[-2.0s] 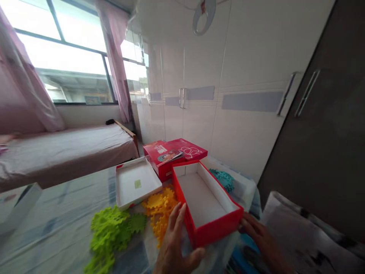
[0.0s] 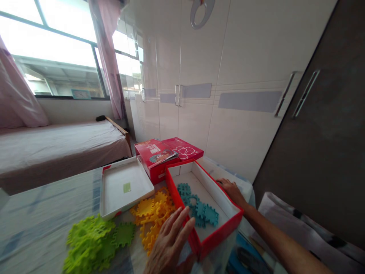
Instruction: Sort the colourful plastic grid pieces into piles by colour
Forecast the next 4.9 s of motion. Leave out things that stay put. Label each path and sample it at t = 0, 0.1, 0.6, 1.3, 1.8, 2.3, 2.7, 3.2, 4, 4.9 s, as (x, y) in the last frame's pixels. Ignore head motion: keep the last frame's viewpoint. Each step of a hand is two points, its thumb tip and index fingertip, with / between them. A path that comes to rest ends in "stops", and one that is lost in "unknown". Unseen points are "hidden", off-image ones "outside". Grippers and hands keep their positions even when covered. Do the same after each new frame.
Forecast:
red shoebox: (203, 205) (203, 205) (203, 205) (203, 205) (203, 205) (203, 205) (203, 205) (210, 199) (209, 205) (209, 205)
white, teal and red shoebox lid: (126, 186) (126, 186) (126, 186) (126, 186) (126, 186) (126, 186) (126, 186) (126, 186) (126, 186) (129, 166)
small bunch of teal grid pieces: (221, 177) (221, 176) (218, 170) (192, 201) hidden hidden hidden hidden hidden hidden
teal grid piece: hidden hidden hidden hidden (212, 158) (208, 202) (208, 202) hidden hidden hidden
teal grid piece: hidden hidden hidden hidden hidden hidden (220, 174) (219, 193) hidden hidden
left hand: (190, 246)/(193, 220) (190, 246)/(193, 221) (190, 247)/(192, 220) (191, 247)/(192, 221) (189, 244)/(193, 221) (190, 246)/(193, 221) (189, 247)/(193, 222) (188, 245)/(188, 216) (154, 220)/(160, 201) (85, 175)/(95, 168)
right hand: (220, 189)/(212, 184) (220, 187)/(212, 182) (213, 161)/(206, 159) (204, 178)/(200, 173) (206, 160)/(207, 153) (216, 182)/(213, 187) (216, 175)/(214, 171) (230, 180)/(222, 177) (225, 160)/(222, 156) (126, 194)/(123, 189)

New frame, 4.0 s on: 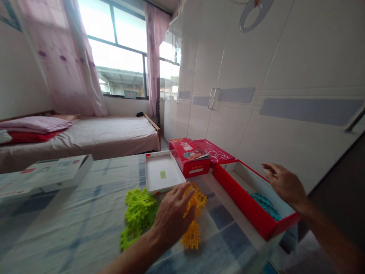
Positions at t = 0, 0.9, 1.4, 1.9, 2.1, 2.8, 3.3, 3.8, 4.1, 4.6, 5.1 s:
white, teal and red shoebox lid: (163, 172) (170, 156) (265, 186) (261, 185) (259, 186) (235, 183) stops
white box lid with QR code: hidden hidden hidden hidden hidden (66, 167) (66, 167) (68, 167) (62, 170) (64, 175) (89, 204)
bunch of yellow grid pieces: (195, 199) (195, 199) (195, 199) (195, 199) (195, 199) (195, 199) (195, 199) (195, 199) (195, 199) (195, 199) (171, 196)
left hand: (190, 206)/(195, 192) (152, 156)/(152, 153) (239, 198)/(233, 188) (251, 194)/(234, 181) (255, 194)/(235, 181) (179, 196)/(181, 186) (71, 181)/(53, 173) (73, 183)/(84, 175) (75, 178)/(79, 184) (78, 182)/(84, 187) (77, 239)/(99, 221)
right hand: (265, 171)/(259, 166) (172, 178)/(170, 174) (309, 203)/(308, 198) (303, 198)/(302, 201) (299, 198)/(300, 201) (252, 200)/(249, 186) (204, 189)/(204, 182) (205, 193)/(205, 186) (200, 190)/(201, 185) (183, 200)/(186, 182) (182, 197)/(182, 187)

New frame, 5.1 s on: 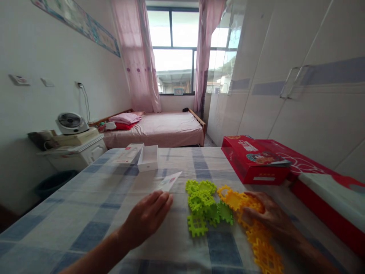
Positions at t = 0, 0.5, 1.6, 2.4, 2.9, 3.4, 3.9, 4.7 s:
small white box: (148, 158) (149, 157) (212, 175) (213, 179) (209, 175) stops
white box lid with QR code: (167, 183) (181, 207) stops
bunch of yellow grid pieces: (241, 202) (239, 202) (262, 199) (211, 172) stops
yellow grid piece: hidden hidden (229, 198) (229, 198) (229, 197) (280, 223) (273, 220) (236, 177)
small bunch of yellow grid pieces: hidden hidden hidden (278, 216) (278, 216) (274, 220) (275, 222) (238, 178)
left hand: (164, 209)/(176, 201) (158, 172)/(158, 162) (218, 196)/(222, 190) (208, 190)/(211, 190) (206, 188)/(209, 185) stops
right hand: (247, 206)/(244, 194) (245, 206)/(246, 196) (263, 192)/(267, 193) (227, 167)/(227, 166) (230, 198)/(230, 194) (278, 226)/(276, 221) (272, 227)/(263, 214) (232, 174)/(232, 169)

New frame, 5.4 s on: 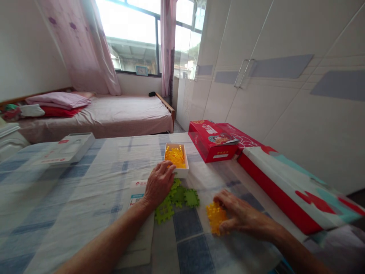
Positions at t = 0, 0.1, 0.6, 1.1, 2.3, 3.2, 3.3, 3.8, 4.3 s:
white box lid with QR code: (137, 213) (137, 213) (137, 213) (137, 213) (137, 213) (133, 211) (133, 211) (122, 211) (137, 190)
stack of yellow grid pieces: (217, 218) (218, 217) (178, 154) (176, 158) stops
left hand: (173, 173)/(177, 168) (172, 173)/(176, 168) (171, 173)/(176, 167) (172, 172)/(177, 169) (142, 185)/(147, 177) (145, 206)/(148, 181) (146, 208)/(150, 183) (139, 183)/(135, 184) (132, 152)/(132, 151)
right hand: (223, 229)/(217, 209) (221, 228)/(218, 214) (182, 153)/(183, 143) (178, 156)/(176, 158) (179, 146)/(178, 149) (177, 153)/(174, 153) (180, 149)/(175, 150) (179, 148)/(175, 148) (182, 152)/(178, 153)

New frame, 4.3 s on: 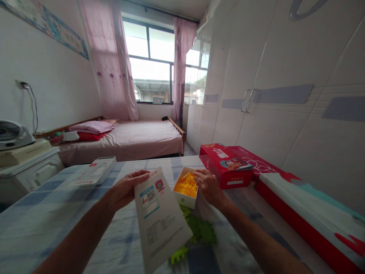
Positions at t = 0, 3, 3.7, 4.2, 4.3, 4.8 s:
small white box: (186, 188) (338, 237) (259, 217) stops
white box lid with QR code: (160, 217) (282, 209) (269, 203) stops
white box lid with red logo: (91, 170) (91, 170) (91, 170) (91, 170) (91, 170) (99, 167)
left hand: (151, 178)/(151, 176) (281, 224)/(260, 194) (273, 237)/(263, 208) (113, 175)/(98, 168) (108, 174)/(85, 169) (106, 175)/(91, 171)
right hand: (195, 177)/(191, 178) (290, 245)/(304, 233) (303, 254)/(317, 239) (233, 213)/(232, 197) (229, 211)/(229, 197) (198, 200)/(195, 188)

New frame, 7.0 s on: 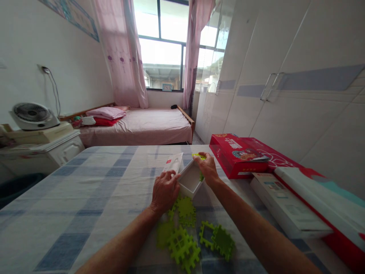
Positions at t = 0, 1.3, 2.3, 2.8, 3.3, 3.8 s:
small bunch of green grid pieces: (199, 157) (198, 176) (198, 176) (198, 176) hidden hidden
bunch of green grid pieces: (184, 213) (187, 218) (183, 219) (182, 220) (197, 174) (198, 175)
right hand: (195, 155)/(198, 153) (188, 215)/(188, 208) outside/(146, 271) (183, 239)/(178, 209) (197, 177)/(197, 165) (174, 214)/(174, 195)

